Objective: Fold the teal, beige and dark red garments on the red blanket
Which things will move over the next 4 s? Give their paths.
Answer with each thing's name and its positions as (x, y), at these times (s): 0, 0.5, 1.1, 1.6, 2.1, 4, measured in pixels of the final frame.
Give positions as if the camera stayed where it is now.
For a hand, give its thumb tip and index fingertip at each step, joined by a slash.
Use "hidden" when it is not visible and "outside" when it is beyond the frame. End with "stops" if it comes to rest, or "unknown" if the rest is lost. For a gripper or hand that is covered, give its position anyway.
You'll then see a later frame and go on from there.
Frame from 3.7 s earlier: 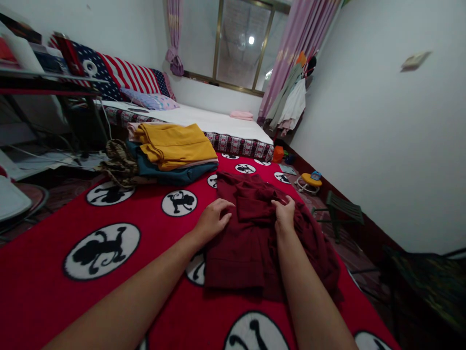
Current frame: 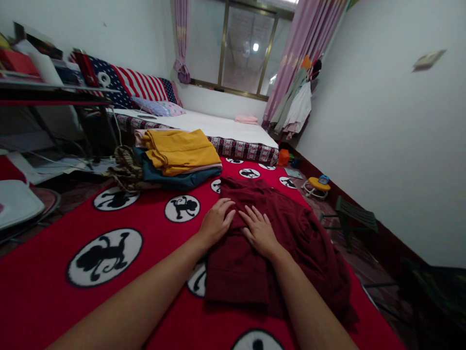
left hand: (233, 210)/(237, 204) (240, 191)/(238, 185) (241, 208)/(240, 199) (239, 210)/(237, 199) (232, 196)/(233, 186) (218, 192)/(221, 188)
right hand: (242, 228)/(238, 213) (242, 228)/(239, 211) (240, 228)/(239, 212) (316, 235)/(328, 238) (373, 195)/(377, 193) (311, 212)/(314, 218)

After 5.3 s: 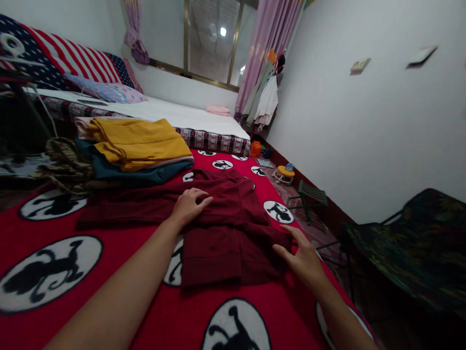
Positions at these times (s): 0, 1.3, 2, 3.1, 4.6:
dark red zip-up garment: (229, 224) (219, 221) (224, 224) (223, 228) (219, 225)
left hand: (212, 199)/(209, 196) (184, 191)/(177, 180) (183, 186)/(178, 193) (183, 188)/(178, 190) (202, 205)/(206, 206)
right hand: (274, 244)/(278, 227) (225, 220)/(226, 214) (252, 183)/(251, 174) (241, 180)/(239, 175) (248, 249)/(252, 252)

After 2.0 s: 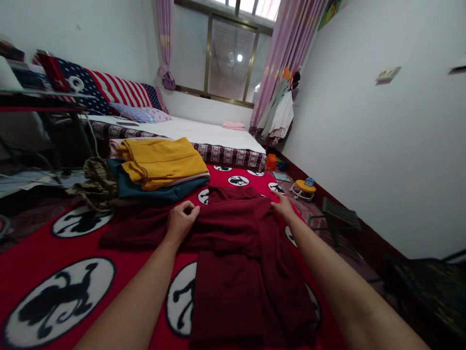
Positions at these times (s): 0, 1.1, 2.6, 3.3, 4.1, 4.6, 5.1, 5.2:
left hand: (199, 207)/(193, 214) (198, 207)/(193, 209) (217, 230)/(222, 230) (198, 213)/(197, 207) (233, 259)/(244, 274) (241, 232)/(248, 226) (235, 233)/(232, 217) (235, 234)/(232, 217)
right hand: (271, 203)/(269, 192) (258, 199)/(256, 193) (272, 295)/(276, 299) (283, 254)/(284, 254) (320, 303)/(314, 301) (288, 274)/(280, 254) (264, 199)/(260, 197) (253, 203)/(252, 197)

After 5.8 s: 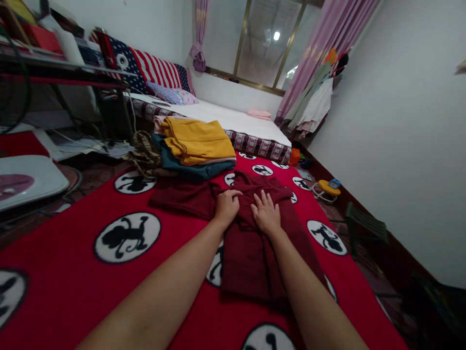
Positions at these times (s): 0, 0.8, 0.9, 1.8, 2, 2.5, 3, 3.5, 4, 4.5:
dark red zip-up garment: (256, 231) (261, 232) (261, 232) (268, 235) (269, 236) (267, 235) (267, 237) stops
left hand: (236, 197)/(245, 195) (162, 163)/(158, 160) (160, 152)/(157, 147) (267, 223)/(271, 205) (263, 216)/(269, 198) (250, 205)/(261, 189) (261, 229)/(253, 227) (261, 229)/(266, 226) (256, 210)/(256, 209) (261, 213)/(263, 206)
right hand: (251, 207)/(254, 196) (261, 200)/(258, 196) (259, 198)/(256, 193) (305, 200)/(304, 199) (303, 195)/(300, 195) (301, 191)/(305, 193) (324, 203)/(323, 203) (331, 210)/(337, 204) (307, 196)/(304, 189) (280, 202)/(277, 195)

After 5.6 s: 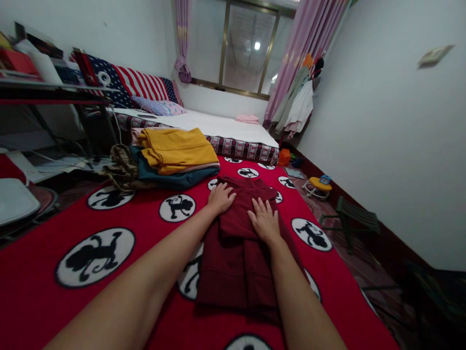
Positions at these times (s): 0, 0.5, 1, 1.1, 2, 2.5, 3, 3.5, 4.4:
dark red zip-up garment: (246, 241) (245, 242) (244, 240) (245, 240) (248, 242) (242, 271) (247, 209) (243, 221) (246, 221)
left hand: (235, 194)/(232, 189) (226, 186)/(227, 178) (212, 223)/(230, 218) (208, 234)/(229, 231) (203, 258)/(210, 266) (182, 293)/(198, 300) (227, 176)/(220, 183) (215, 224)/(220, 216) (227, 200)/(220, 190)

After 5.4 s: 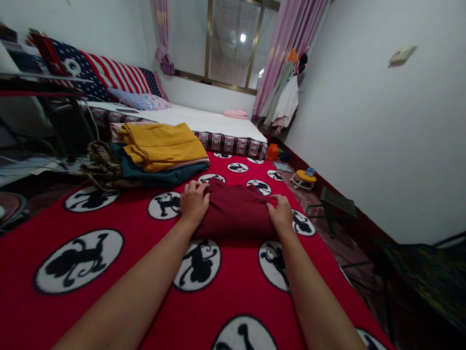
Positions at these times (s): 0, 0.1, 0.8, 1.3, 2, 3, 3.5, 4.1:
dark red zip-up garment: (237, 210) (239, 213) (234, 214) (245, 168) (233, 204) (232, 209) (231, 211) (247, 208)
left hand: (209, 192)/(210, 186) (224, 194)/(224, 185) (214, 196)/(199, 177) (215, 175)/(203, 139) (233, 207)/(237, 210) (237, 217)/(239, 204) (211, 201)/(210, 207) (240, 225)/(242, 229)
right hand: (269, 201)/(269, 196) (259, 195)/(259, 186) (253, 204)/(263, 195) (281, 186)/(282, 178) (248, 206)/(248, 210) (240, 204)/(243, 191) (249, 204)/(263, 195) (226, 197)/(242, 188)

